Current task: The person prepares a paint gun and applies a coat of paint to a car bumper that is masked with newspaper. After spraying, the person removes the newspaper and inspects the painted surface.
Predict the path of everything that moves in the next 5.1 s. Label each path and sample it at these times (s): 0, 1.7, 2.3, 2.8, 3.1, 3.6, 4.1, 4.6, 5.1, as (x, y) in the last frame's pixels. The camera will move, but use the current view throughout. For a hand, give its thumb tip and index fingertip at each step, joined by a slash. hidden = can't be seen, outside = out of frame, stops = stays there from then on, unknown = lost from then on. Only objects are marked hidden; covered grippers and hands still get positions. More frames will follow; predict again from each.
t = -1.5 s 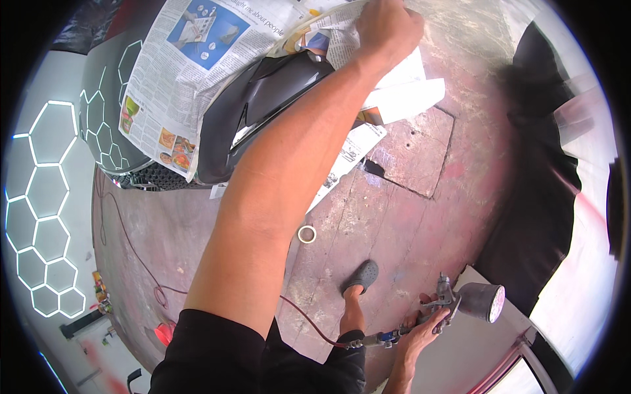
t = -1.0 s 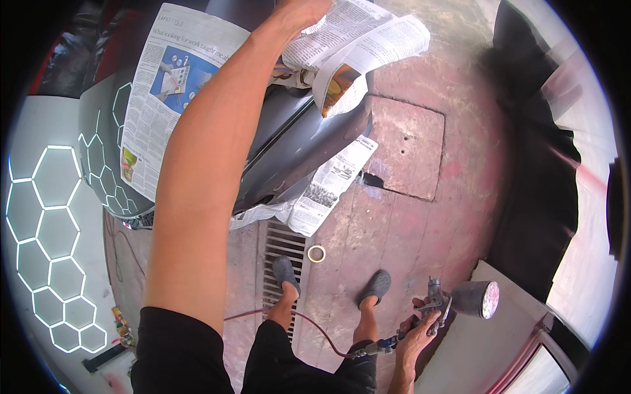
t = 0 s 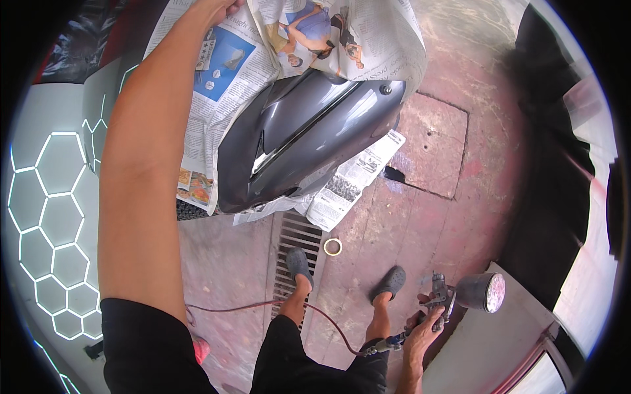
metal paint spray gun with cup: (447, 295) (442, 299) (444, 304) (438, 298) (439, 298) (436, 297) (436, 300) (435, 299) (433, 295)
newspaper sheet with color photo of people: (335, 39) (351, 44) (343, 36) (343, 39) (342, 40) (332, 39) (331, 42) (341, 42) (335, 35)
right hand: (444, 306)/(432, 297) (436, 310)/(426, 299) (439, 315)/(428, 304) (434, 309)/(423, 300) (435, 308)/(424, 299) (432, 306)/(418, 299) (433, 309)/(420, 301) (430, 307)/(417, 302) (429, 305)/(414, 299)

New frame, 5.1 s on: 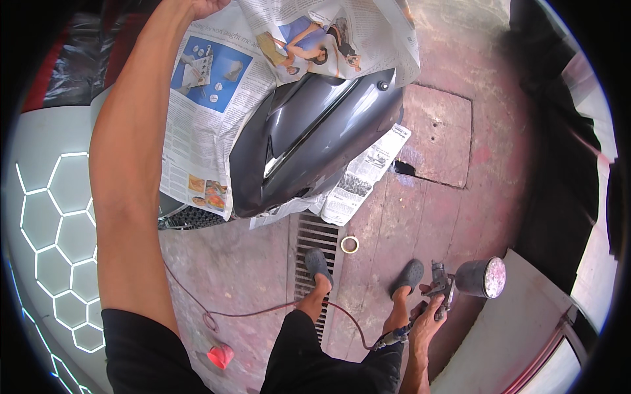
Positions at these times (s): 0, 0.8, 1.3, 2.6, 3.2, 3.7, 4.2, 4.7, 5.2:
metal paint spray gun with cup: (447, 284) (440, 282) (425, 281) (402, 269) (418, 283) (423, 283) (424, 281) (411, 270) (381, 252)
newspaper sheet with color photo of people: (330, 39) (327, 33) (342, 34) (340, 40) (332, 35) (329, 35) (339, 69) hidden hidden
red air hose: (345, 311) (341, 312) (335, 309) (322, 297) (329, 309) (334, 310) (337, 311) (330, 305) (304, 296)
left hand: outside outside outside outside outside outside (212, 67)/(216, 63) (391, 305)/(396, 305) (370, 284)/(374, 281)
right hand: (442, 293)/(429, 289) (435, 294)/(424, 288) (417, 290)/(405, 286) (393, 277)/(381, 278) (410, 291)/(397, 286) (413, 293)/(401, 289) (413, 291)/(401, 286) (401, 283)/(398, 272) (374, 258)/(368, 252)

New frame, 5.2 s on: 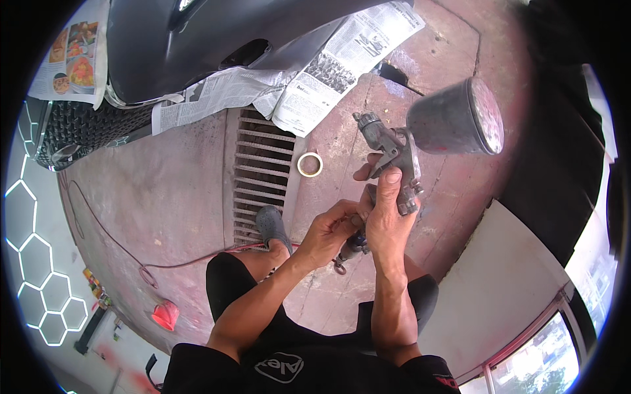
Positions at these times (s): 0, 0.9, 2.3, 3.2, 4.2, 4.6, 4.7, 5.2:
metal paint spray gun with cup: (402, 156) (355, 121) (357, 125) (360, 126) (357, 121) (379, 112) (378, 113) (388, 111)
red air hose: (242, 247) (329, 222) (333, 218) (329, 218) (321, 220) (328, 223) stops
left hand: (360, 219)/(367, 215) (329, 165)/(336, 165) (343, 176)/(349, 169) (334, 151)/(339, 148) (330, 154)/(336, 149) stops
right hand: (392, 165)/(370, 158) (345, 128)/(334, 133) (352, 137)/(339, 133) (349, 141)/(341, 134) (344, 136)/(334, 130) (368, 121)/(353, 121) (367, 122)/(351, 122) (377, 120)/(362, 117)

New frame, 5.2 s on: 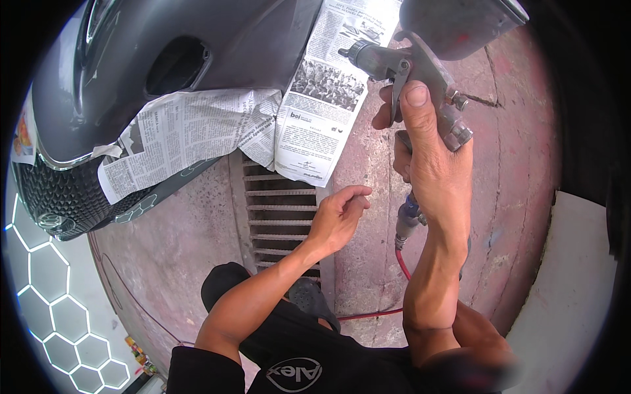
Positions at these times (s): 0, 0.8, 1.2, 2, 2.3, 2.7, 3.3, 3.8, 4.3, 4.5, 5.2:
metal paint spray gun with cup: (422, 69) (415, 88) (382, 96) (432, 67) (417, 81) (392, 120) (402, 110) (440, 80) (406, 102) (393, 123) (396, 141)
red air hose: (375, 314) (377, 314) (379, 308) (378, 312) (378, 309) (380, 310) (377, 309) (378, 312) (375, 314) (373, 313) (356, 319)
left hand: (361, 199)/(369, 193) (364, 202)/(372, 195) (363, 202)/(370, 195) (363, 203)/(370, 196) (364, 203)/(372, 195) (367, 205)/(373, 199) (365, 207)/(372, 200) (365, 206)/(372, 199) (367, 207)/(373, 200) (367, 207)/(374, 200) (372, 207)/(371, 204)
right hand: (410, 82)/(384, 106) (399, 101)/(384, 117) (387, 114)/(358, 129) (417, 79)/(391, 102) (410, 94)/(386, 113) (387, 134)/(377, 152) (398, 134)/(375, 143) (429, 100)/(401, 115) (394, 119)/(386, 134) (390, 135)/(379, 147) (395, 182)/(362, 152)

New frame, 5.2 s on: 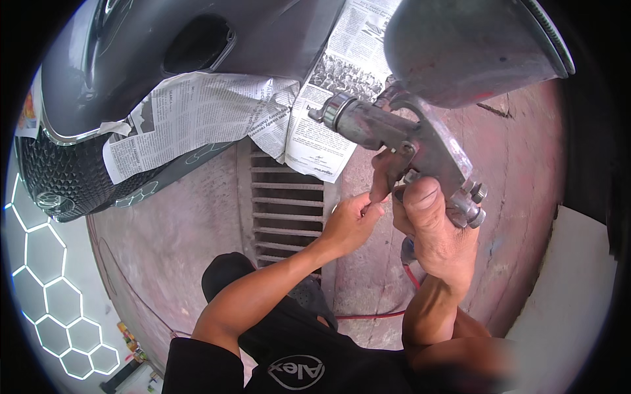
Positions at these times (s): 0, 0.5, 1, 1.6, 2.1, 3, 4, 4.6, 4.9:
metal paint spray gun with cup: (426, 140) (402, 168) (484, 97) (409, 138) (387, 149) (451, 166) (450, 167) (447, 166) (454, 172)
crumpled newspaper text strip: (199, 113) (199, 113) (199, 113) (199, 113) (199, 113) (221, 108) (215, 114) (223, 111) (225, 110)
red air hose: (375, 316) (372, 318) (374, 317) (373, 317) (370, 321) (375, 339) (374, 334) stops
left hand: (382, 207)/(381, 204) (378, 208)/(376, 206) (368, 211)/(377, 204) (377, 214)/(381, 208) (369, 217)/(373, 212) (159, 118)/(144, 96) (156, 121)/(131, 126) (126, 121)/(125, 136) (138, 145)/(133, 153)
right hand: (427, 179)/(388, 148) (383, 216)/(371, 178) (475, 112)/(442, 121) (388, 160)/(388, 159) (368, 166)/(370, 170) (441, 163)/(429, 179) (438, 165)/(429, 177) (435, 165)/(427, 180) (447, 169)/(438, 181)

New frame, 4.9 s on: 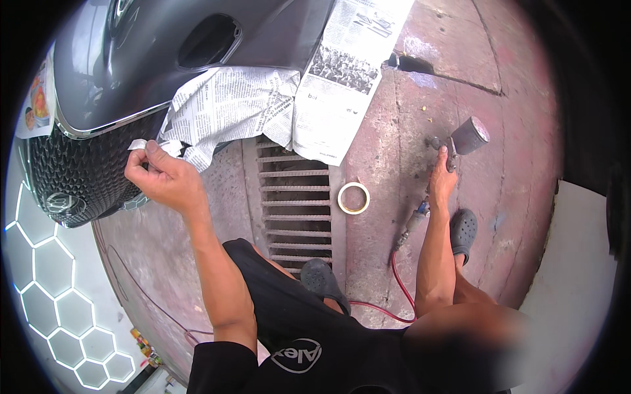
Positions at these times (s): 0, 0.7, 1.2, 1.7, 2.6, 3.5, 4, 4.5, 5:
crumpled newspaper text strip: (229, 104) (241, 103) (246, 107) (253, 123) (279, 133) (290, 108) (297, 107) (294, 117) (290, 131)
newspaper sheet with black-and-white crowd photo: (343, 71) (343, 71) (343, 71) (343, 71) (346, 69) (350, 67) (357, 64) (361, 62) (361, 48)
left hand: (151, 139)/(146, 148) (196, 124)/(185, 118) (205, 145)/(197, 136) (214, 169)/(209, 168) (290, 206)/(279, 202) (348, 110)/(329, 107) (355, 113)/(338, 109) (364, 112)/(346, 110) (355, 138)/(341, 134)
right hand: (444, 147)/(437, 159) (443, 146)/(435, 155) (449, 149)/(441, 157) (449, 150)/(443, 157) (335, 127)/(331, 130) (339, 125)/(334, 129) (347, 126)/(343, 130) (361, 130)/(356, 133) (361, 63)/(359, 69)

